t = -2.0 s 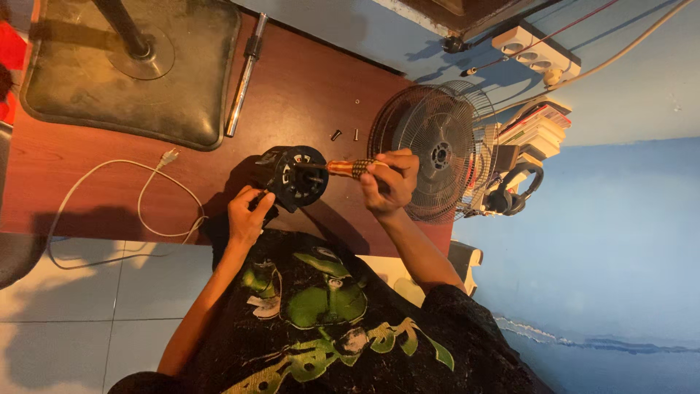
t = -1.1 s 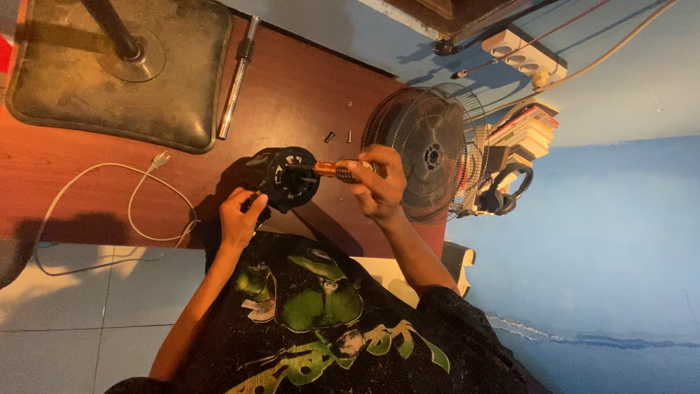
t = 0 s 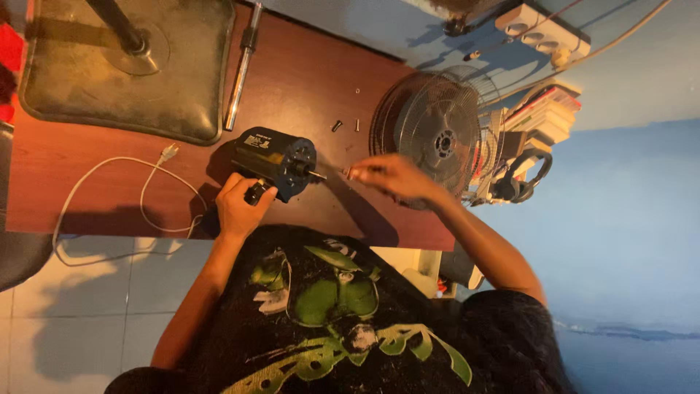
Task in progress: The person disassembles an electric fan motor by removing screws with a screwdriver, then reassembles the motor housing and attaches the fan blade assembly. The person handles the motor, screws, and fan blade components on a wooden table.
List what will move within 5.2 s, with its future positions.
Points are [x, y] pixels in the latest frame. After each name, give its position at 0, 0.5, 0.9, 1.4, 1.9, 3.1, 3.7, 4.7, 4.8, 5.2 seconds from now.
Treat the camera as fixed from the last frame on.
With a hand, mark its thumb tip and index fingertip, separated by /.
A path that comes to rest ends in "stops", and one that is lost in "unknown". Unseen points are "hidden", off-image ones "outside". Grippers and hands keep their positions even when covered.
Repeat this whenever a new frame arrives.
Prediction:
black fan motor: [275, 160] [278, 180] [247, 187] [250, 183] [205, 154] [296, 145] [303, 142] [295, 144] [292, 141] [285, 136]
orange-handled screwdriver: [352, 173] [356, 184] [363, 183] [365, 184] [368, 184] [368, 184] hidden [354, 181] [362, 185] [358, 192]
left hand: [272, 189]/[259, 183] [250, 199]/[249, 203] [220, 209]/[222, 218] [220, 206]/[235, 199] [173, 191]/[199, 173] [304, 187]/[282, 167] [307, 189]/[262, 129] [301, 183]/[257, 147] [301, 179]/[254, 147] [300, 174]/[245, 150]
right hand: [364, 177]/[357, 167] [353, 197]/[359, 187] [350, 197]/[358, 186] [314, 163]/[306, 162] [245, 248]/[225, 208] [325, 155]/[317, 116] [334, 131]/[314, 124] [364, 196]/[363, 182] [371, 199]/[368, 185] [367, 208]/[362, 186]

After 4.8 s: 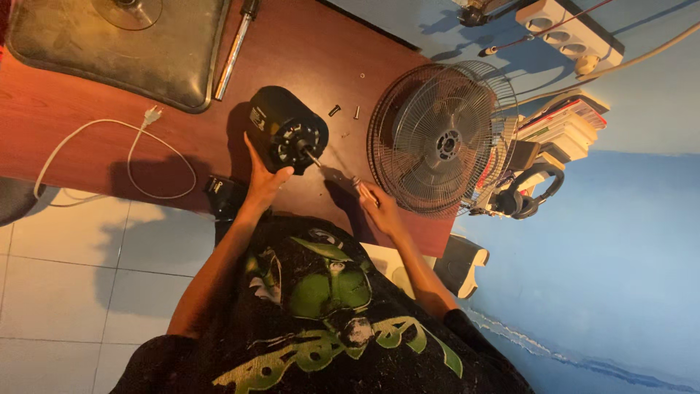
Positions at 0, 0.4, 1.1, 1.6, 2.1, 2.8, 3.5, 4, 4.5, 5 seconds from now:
orange-handled screwdriver: [355, 184] [346, 192] [346, 186] [341, 198] [339, 193] [345, 188] [347, 183] stops
left hand: [291, 170]/[246, 130] [291, 165]/[236, 132] [294, 168]/[238, 134] [298, 167]/[229, 132] [293, 169]/[229, 135] [300, 176]/[237, 139] stops
right hand: [364, 200]/[363, 185] [354, 210]/[352, 185] [359, 206]/[349, 185] [352, 206]/[347, 184] [348, 203]/[337, 187] [354, 201]/[343, 179] [359, 199]/[345, 180] [365, 200]/[349, 180] stops

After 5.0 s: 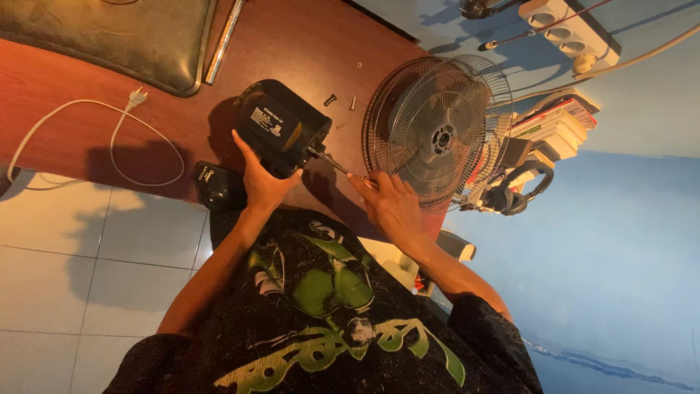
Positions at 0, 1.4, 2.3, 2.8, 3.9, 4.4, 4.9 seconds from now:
black fan motor: [281, 127] [291, 149] [267, 151] [257, 158] [266, 162] stops
orange-handled screwdriver: [352, 176] [325, 178] [329, 107] [320, 138] [294, 155] [334, 152] [391, 146]
small black screw-like pin: [329, 100] [329, 100] [318, 130] [313, 141] hidden [278, 158] [273, 158]
left hand: [300, 170]/[230, 130] [263, 159]/[261, 127] [264, 167]/[233, 123] [251, 169]/[224, 134] [275, 182]/[228, 135] [264, 177]/[234, 135] [259, 177]/[234, 132]
right hand: [368, 193]/[350, 174] [319, 153]/[305, 140] [322, 112]/[329, 110] [314, 149]/[322, 137] [285, 167]/[298, 162] [331, 157]/[325, 125] [389, 180]/[393, 159]

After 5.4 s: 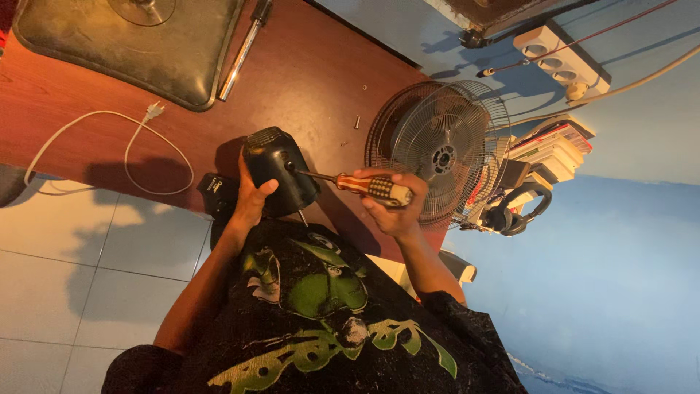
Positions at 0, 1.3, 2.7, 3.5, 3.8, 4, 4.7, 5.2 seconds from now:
black fan motor: [279, 171] [268, 167] [270, 167] [255, 159] [244, 164] [244, 158] [292, 138] [302, 129]
orange-handled screwdriver: [352, 184] [319, 194] [323, 183] [350, 193] [351, 182] [343, 187] [348, 193] [348, 193]
left hand: [275, 183]/[251, 141] [281, 188]/[231, 145] [278, 188]/[229, 150] [270, 183]/[209, 148] [238, 178]/[202, 152] [223, 159]/[222, 140] [274, 117]/[285, 137] [296, 132]/[263, 142]
right hand: [366, 201]/[392, 178] [329, 238]/[327, 219] [346, 212]/[343, 189] [373, 209]/[365, 181] [351, 192]/[356, 182] [346, 196]/[354, 184] [286, 178]/[311, 139] [294, 161]/[337, 143]

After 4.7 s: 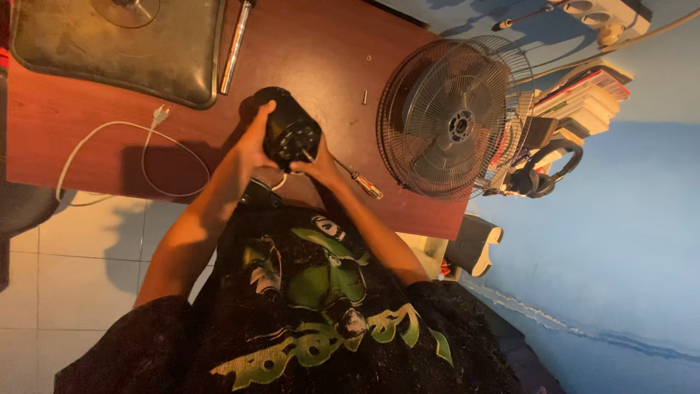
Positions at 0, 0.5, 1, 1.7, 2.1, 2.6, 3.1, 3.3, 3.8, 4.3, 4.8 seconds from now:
black fan motor: [287, 128] [296, 117] [330, 111] [285, 83] [291, 90] [283, 93] [274, 87] stops
black fan switch housing: [256, 197] [256, 197] [250, 185] [201, 191] [199, 191] [201, 194] [218, 182] [223, 186] [192, 157] [183, 150] [175, 135]
left hand: [271, 103]/[287, 121] [296, 116]/[266, 129] [252, 204]/[246, 171] [212, 198]/[194, 177] [218, 200]/[203, 171] [220, 205]/[203, 181] [235, 178]/[230, 172] [239, 180]/[237, 173] [214, 201]/[203, 201] [203, 204]/[203, 207] [187, 186]/[174, 164]
right hand: [291, 166]/[313, 121] [297, 148]/[341, 123] [354, 129]/[334, 129] [309, 96]/[297, 99] [327, 99]/[307, 103] [313, 108]/[309, 112] [293, 130]/[292, 134] [255, 167]/[247, 174] [243, 159]/[226, 164] [239, 159]/[225, 164] [241, 147]/[245, 132]

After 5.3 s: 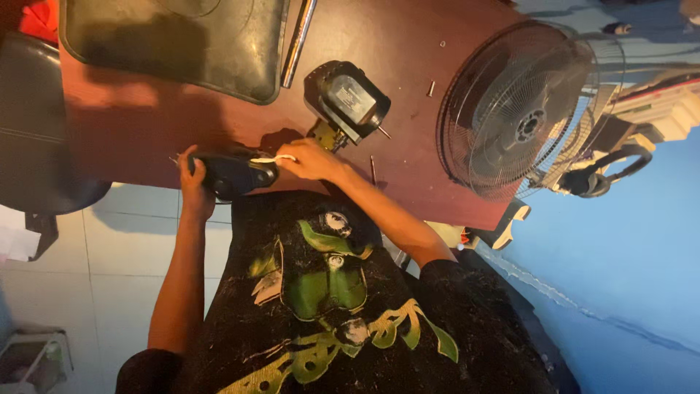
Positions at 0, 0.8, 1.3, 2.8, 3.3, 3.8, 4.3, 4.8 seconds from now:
black fan switch housing: [232, 176] [236, 173] [256, 179] [255, 165] [257, 167] [265, 171] [278, 170] [279, 166]
white power cord with plug: [265, 160] [271, 183] hidden [260, 198] [276, 190] [276, 201] [275, 202] hidden
left hand: [199, 160]/[197, 147] [209, 160]/[224, 163] [224, 164]/[236, 167] [216, 145]/[217, 143] [223, 154]/[236, 158] [230, 157]/[233, 160] [248, 163]/[239, 149] [262, 181]/[248, 160]
right hand: [277, 162]/[277, 157] [286, 150]/[282, 147] [289, 162]/[284, 161] [294, 157]/[288, 149] [314, 174]/[307, 173] [311, 153]/[306, 153] [315, 152]/[312, 152] [320, 154]/[316, 156]

